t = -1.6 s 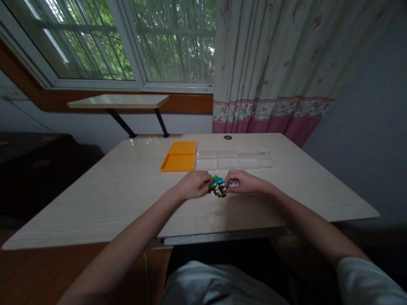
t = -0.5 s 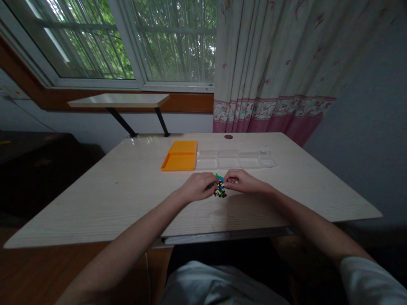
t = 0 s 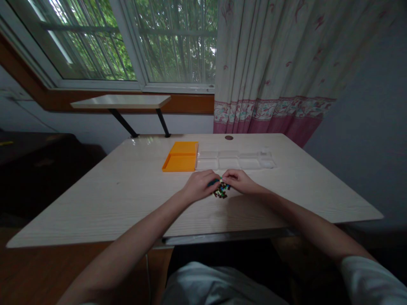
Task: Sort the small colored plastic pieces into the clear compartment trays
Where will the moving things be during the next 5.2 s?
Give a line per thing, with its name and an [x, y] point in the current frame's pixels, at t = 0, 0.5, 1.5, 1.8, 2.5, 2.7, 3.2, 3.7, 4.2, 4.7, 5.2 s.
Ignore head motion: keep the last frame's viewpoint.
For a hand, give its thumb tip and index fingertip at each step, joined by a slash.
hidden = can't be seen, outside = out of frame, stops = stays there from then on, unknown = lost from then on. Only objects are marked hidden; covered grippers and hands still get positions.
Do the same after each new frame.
small white plastic piece: [221, 180] [216, 157] [196, 155] [181, 159] [182, 162] stops
left hand: [219, 183]/[219, 181] [214, 161]/[214, 158] [195, 158]/[193, 156] [182, 160]/[178, 160] [213, 179]/[214, 180] [214, 180]/[215, 180] [217, 180]/[218, 180] [219, 181]/[220, 179] [219, 177]/[220, 173] [220, 170]/[219, 169] [220, 170]/[220, 168]
right hand: [222, 180]/[223, 183] [229, 179]/[228, 180] [232, 183]/[229, 182] [232, 183]/[228, 182] [235, 185]/[229, 184] [233, 187]/[228, 185] [229, 183]/[229, 183] [226, 180]/[225, 182] [228, 175]/[226, 173] [228, 172]/[227, 170] [229, 171]/[227, 167]

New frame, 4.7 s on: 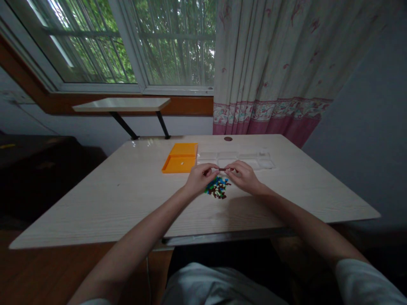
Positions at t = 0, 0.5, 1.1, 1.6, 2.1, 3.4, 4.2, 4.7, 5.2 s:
dark brown plastic piece: [222, 169] [223, 168] [215, 162] [206, 167] stops
small blue plastic piece: hidden hidden hidden hidden [222, 179] [232, 162] [231, 166] stops
left hand: [218, 171]/[218, 170] [219, 171]/[218, 169] [211, 166]/[210, 164] [204, 164]/[203, 164] [221, 180]/[220, 181] [215, 179]/[215, 179] [216, 173]/[216, 175] [219, 172]/[219, 172] [221, 175]/[221, 174]
right hand: [227, 173]/[225, 171] [228, 171]/[225, 168] [225, 173]/[224, 171] [225, 183]/[223, 182] [226, 181]/[225, 181] [236, 165]/[235, 162] [235, 162]/[234, 161] [220, 177]/[219, 178] [222, 174]/[222, 174]

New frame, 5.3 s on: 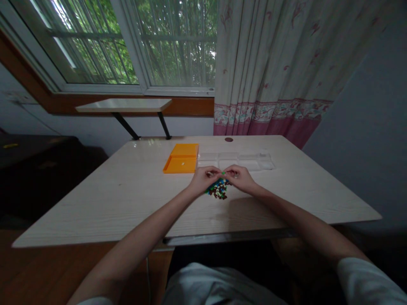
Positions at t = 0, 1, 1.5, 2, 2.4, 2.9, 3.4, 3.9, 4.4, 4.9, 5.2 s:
small green plastic piece: [224, 174] [228, 167] [231, 166] [233, 164] [251, 161] [249, 165] stops
left hand: [221, 175]/[221, 175] [212, 176]/[214, 177] [213, 181]/[214, 182] [213, 181]/[214, 181] [208, 178]/[209, 179] [209, 179]/[212, 179] [213, 181]/[215, 182] [214, 182]/[214, 184] [214, 179]/[214, 181] [223, 177]/[221, 181] [223, 180]/[219, 185]
right hand: [223, 175]/[223, 174] [231, 169]/[230, 168] [234, 168]/[233, 166] [237, 165]/[236, 163] [254, 162]/[253, 162] [249, 163]/[247, 163] [235, 173]/[232, 174] [234, 174]/[232, 174] [232, 175]/[230, 176] [225, 179]/[223, 177] [224, 180]/[222, 179]

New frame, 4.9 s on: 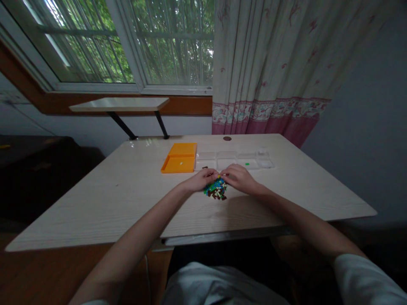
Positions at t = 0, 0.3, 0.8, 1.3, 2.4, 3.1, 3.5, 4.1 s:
small yellow plastic piece: [220, 176] [220, 176] [236, 162] [234, 163] [264, 162] stops
left hand: [221, 176]/[219, 181] [222, 179]/[218, 184] [207, 173]/[208, 172] [210, 177]/[215, 175] [211, 180]/[212, 179] [211, 181]/[213, 180] [211, 181]/[213, 181] [215, 179]/[217, 179]
right hand: [223, 178]/[221, 176] [222, 179]/[220, 178] [237, 165]/[236, 164] [235, 165]/[234, 165] [267, 161]/[267, 163] [229, 186]/[228, 184] [230, 185]/[227, 184] [228, 176]/[228, 177]

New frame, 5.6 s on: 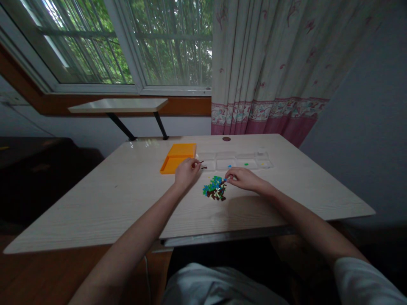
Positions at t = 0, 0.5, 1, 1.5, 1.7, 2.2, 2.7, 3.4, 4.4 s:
small blue plastic piece: [225, 180] [224, 178] [220, 178] [220, 178] [229, 167] [235, 159] [233, 167] stops
small green plastic piece: hidden hidden hidden hidden hidden hidden hidden [219, 178] [233, 160]
left hand: [200, 164]/[199, 164] [210, 174]/[211, 173] [217, 180]/[217, 178] [217, 180]/[217, 179] [212, 187]/[211, 187] [209, 190]/[209, 191] [211, 180]/[212, 179] [216, 181]/[217, 181] [208, 177]/[209, 178]
right hand: [228, 181]/[226, 179] [226, 178]/[226, 179] [222, 177]/[221, 178] [223, 179]/[222, 176] [231, 170]/[229, 167] [237, 162]/[236, 160] [235, 165]/[233, 163] [222, 181]/[221, 178] [238, 163]/[235, 160]

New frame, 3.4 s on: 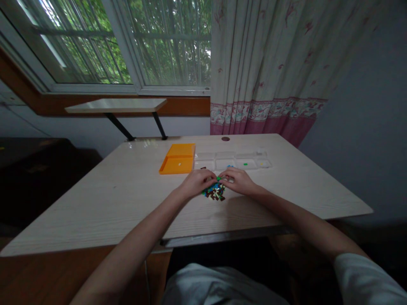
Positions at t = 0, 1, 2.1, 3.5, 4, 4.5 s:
small green plastic piece: [218, 178] [233, 160] [248, 161] stops
left hand: [216, 181]/[216, 181] [208, 178]/[208, 178] [216, 176]/[216, 177] [209, 178]/[213, 177] [208, 178]/[208, 178] [207, 178]/[208, 178]
right hand: [221, 181]/[220, 178] [237, 163]/[235, 160] [225, 175]/[223, 174] [235, 166]/[233, 165] [239, 163]/[237, 162] unknown

